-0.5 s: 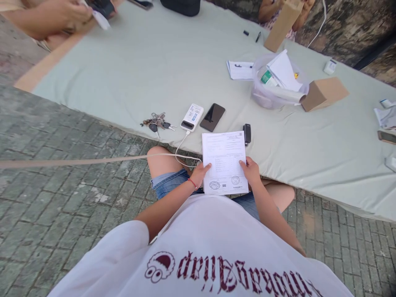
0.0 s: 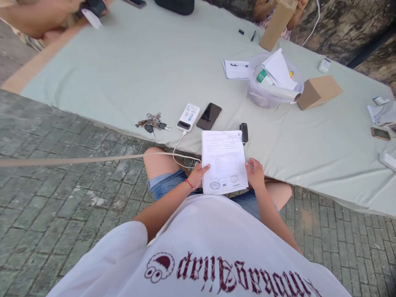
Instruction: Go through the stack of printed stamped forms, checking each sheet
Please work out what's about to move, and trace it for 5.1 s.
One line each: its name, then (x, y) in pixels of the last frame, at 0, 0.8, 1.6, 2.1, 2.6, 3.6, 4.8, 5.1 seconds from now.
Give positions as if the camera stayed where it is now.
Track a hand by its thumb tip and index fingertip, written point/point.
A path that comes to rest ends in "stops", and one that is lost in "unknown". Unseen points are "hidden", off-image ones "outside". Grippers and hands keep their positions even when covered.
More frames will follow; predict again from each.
stack of printed stamped forms: (224, 162) (238, 167) (249, 142) (247, 150) (250, 145) (237, 168) (242, 176) (243, 172)
left hand: (211, 165)/(214, 162) (225, 174)/(225, 171) (230, 152)/(227, 146) (229, 153)/(227, 145) (234, 156)/(231, 152) (225, 165)/(227, 168) (235, 167)/(236, 171) (236, 164)/(237, 167)
right hand: (247, 164)/(248, 159) (244, 167)/(244, 158) (251, 157)/(253, 147) (248, 156)/(248, 153) (250, 157)/(252, 150) (254, 171)/(250, 174) (242, 129)/(244, 131) (240, 128)/(245, 131)

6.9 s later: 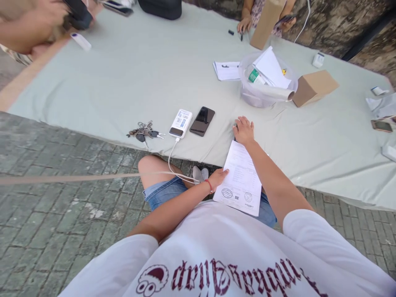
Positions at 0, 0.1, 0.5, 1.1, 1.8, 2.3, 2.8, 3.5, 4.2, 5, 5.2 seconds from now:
left hand: (232, 170)/(234, 174) (232, 171)/(233, 175) (226, 176)/(228, 177) (217, 178)/(221, 181) (216, 179)/(221, 183) (217, 179)/(218, 180) (215, 178)/(220, 178) (213, 179)/(221, 181) (216, 183)/(214, 179) stops
right hand: (234, 126)/(234, 121) (239, 123)/(240, 117) (278, 170)/(274, 168) (252, 181)/(253, 177) (259, 188)/(260, 184) (255, 185)/(256, 184) (252, 186)/(252, 182) (253, 187)/(253, 183) (260, 188)/(261, 183) (256, 184)/(257, 179) (254, 183)/(254, 179)

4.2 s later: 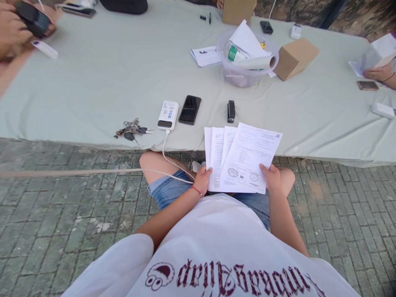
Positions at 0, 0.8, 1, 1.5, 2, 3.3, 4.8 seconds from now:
stack of printed stamped forms: (241, 158) (238, 157) (236, 157) (234, 157) (229, 158) (248, 120) (245, 155)
left hand: (215, 167)/(213, 166) (214, 166)/(214, 166) (215, 166)/(215, 165) (214, 166)/(215, 166) (216, 168)/(216, 165) (223, 132)/(220, 120) (227, 150)/(235, 148)
right hand: (260, 165)/(261, 161) (255, 161)/(255, 157) (253, 161)/(252, 158) (256, 160)/(256, 159) (250, 159)/(252, 156) (250, 133)/(253, 120) (268, 159)/(263, 161)

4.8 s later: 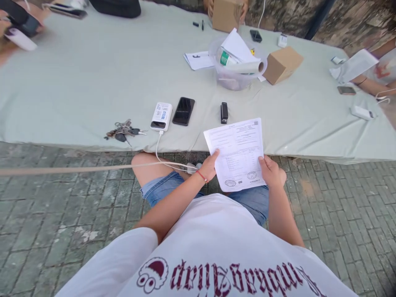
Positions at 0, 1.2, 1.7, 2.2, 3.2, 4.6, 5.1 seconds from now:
stack of printed stamped forms: (238, 154) (236, 167) (235, 165) (232, 156) (235, 149) (232, 160) (233, 159)
left hand: (220, 149)/(228, 148) (216, 148)/(221, 151) (217, 150)/(219, 151) (216, 152)/(218, 155) (218, 156)/(219, 162) (213, 165)/(214, 172) (214, 165)/(214, 172)
right hand: (260, 158)/(255, 160) (252, 166)/(249, 167) (252, 163)/(248, 164) (248, 155)/(245, 156) (251, 151)/(249, 152) (229, 128)/(227, 127) (229, 134)/(219, 122)

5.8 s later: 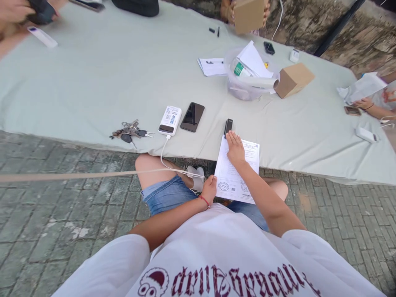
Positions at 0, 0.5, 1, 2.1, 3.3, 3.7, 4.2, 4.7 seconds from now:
stack of printed stamped forms: (238, 169) (238, 174) (246, 181) (250, 180) (253, 178) (248, 178) (251, 179) (247, 178)
left hand: (217, 175)/(216, 182) (219, 178)/(218, 184) (228, 184)/(222, 183) (222, 189)/(220, 186) (221, 186)/(221, 182) (223, 189)/(221, 182) (223, 189)/(221, 181) (224, 197)/(223, 184)
right hand: (232, 147)/(225, 133) (247, 147)/(245, 137) (256, 189)/(256, 183) (257, 191)/(261, 183) (264, 191)/(268, 184) (258, 190)/(259, 183) stops

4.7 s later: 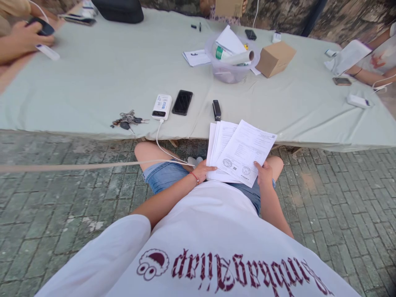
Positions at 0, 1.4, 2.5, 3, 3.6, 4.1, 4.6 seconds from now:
stack of printed stamped forms: (241, 153) (231, 152) (235, 106) (240, 112) (242, 113) (239, 124) (242, 146)
left hand: (219, 170)/(219, 161) (219, 165)/(218, 161) (217, 116)/(213, 106) (218, 123)/(213, 112) (218, 129)/(217, 121) (227, 132)/(229, 134) (222, 138)/(222, 140)
right hand: (254, 161)/(256, 157) (246, 153)/(244, 152) (244, 121)/(246, 108) (237, 128)/(242, 112) (233, 128)/(238, 113) (252, 132)/(249, 130) (264, 151)/(259, 153)

